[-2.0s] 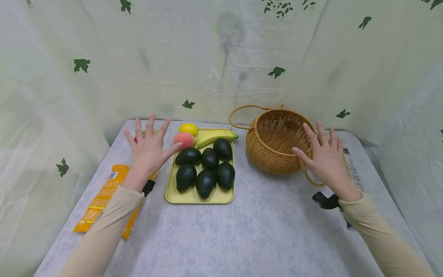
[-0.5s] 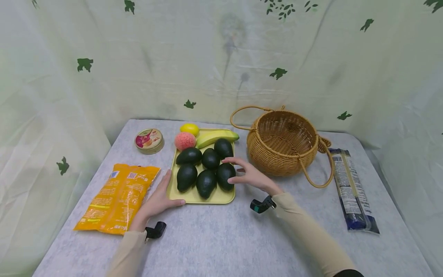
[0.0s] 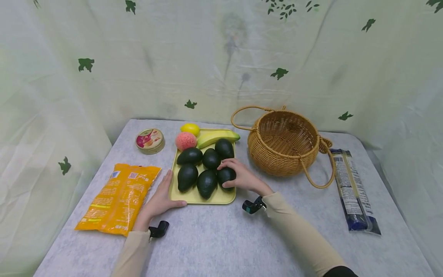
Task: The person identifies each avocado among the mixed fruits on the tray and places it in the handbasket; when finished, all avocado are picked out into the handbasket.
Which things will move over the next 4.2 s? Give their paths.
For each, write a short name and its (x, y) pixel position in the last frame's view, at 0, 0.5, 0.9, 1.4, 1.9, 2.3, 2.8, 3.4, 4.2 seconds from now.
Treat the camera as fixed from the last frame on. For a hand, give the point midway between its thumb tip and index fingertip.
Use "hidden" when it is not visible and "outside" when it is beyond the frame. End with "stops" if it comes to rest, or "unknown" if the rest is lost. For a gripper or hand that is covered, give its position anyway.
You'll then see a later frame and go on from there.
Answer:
dark green avocado: (226, 177) (231, 171) (243, 156) (285, 133) (285, 135) (280, 137) (279, 140) stops
right hand: (214, 177) (221, 170) (237, 152) (277, 129) (275, 131) (268, 134) (267, 135) (271, 125) (230, 160)

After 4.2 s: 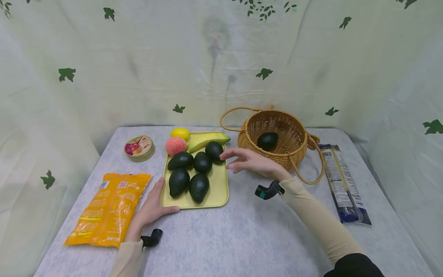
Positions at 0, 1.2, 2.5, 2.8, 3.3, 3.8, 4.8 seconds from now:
dark green avocado: (199, 188) (200, 189) (272, 132) (278, 132) (268, 139) (263, 139) hidden
right hand: (219, 162) (187, 188) (267, 128) (271, 127) (260, 135) (256, 136) (238, 137)

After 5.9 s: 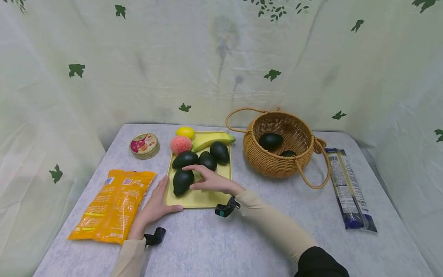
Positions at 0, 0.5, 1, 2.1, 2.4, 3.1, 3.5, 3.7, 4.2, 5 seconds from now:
dark green avocado: (183, 182) (181, 183) (183, 183) (248, 141) (269, 130) (271, 136) (269, 141) stops
right hand: (180, 179) (171, 179) (174, 178) (246, 135) (267, 123) (265, 129) (263, 132) (264, 130) (260, 125) (214, 151)

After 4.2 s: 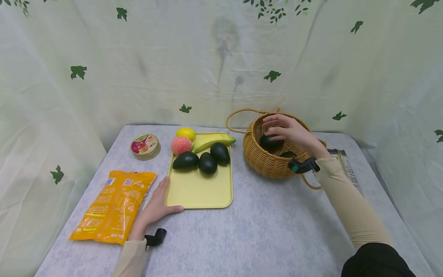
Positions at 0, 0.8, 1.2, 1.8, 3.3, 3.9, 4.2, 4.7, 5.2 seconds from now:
dark green avocado: (208, 163) (208, 163) (208, 163) (206, 163) (249, 132) (288, 128) (290, 131) (280, 148) (280, 148)
right hand: (260, 125) (214, 152) (202, 157) (194, 162) (245, 127) (281, 123) (283, 125) (282, 134) (275, 128)

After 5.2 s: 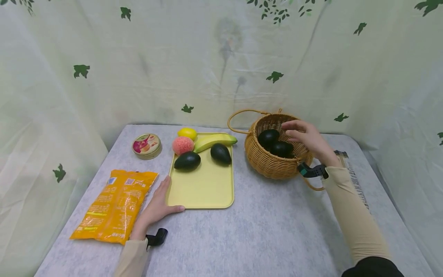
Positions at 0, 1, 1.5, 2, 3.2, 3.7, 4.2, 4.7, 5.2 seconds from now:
dark green avocado: (187, 161) (187, 161) (187, 161) (186, 162) (228, 131) (272, 123) (301, 129) (299, 133) (294, 149)
right hand: (277, 129) (209, 144) (188, 153) (177, 163) (220, 126) (265, 116) (290, 122) (288, 127) (279, 126)

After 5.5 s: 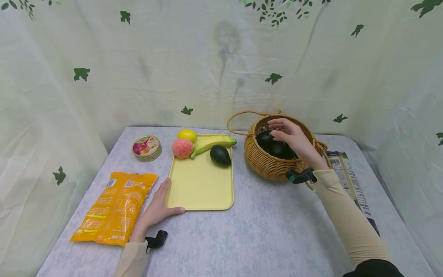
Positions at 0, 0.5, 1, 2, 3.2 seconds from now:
right hand: (263, 127) (226, 136) (207, 148) (205, 152) unknown

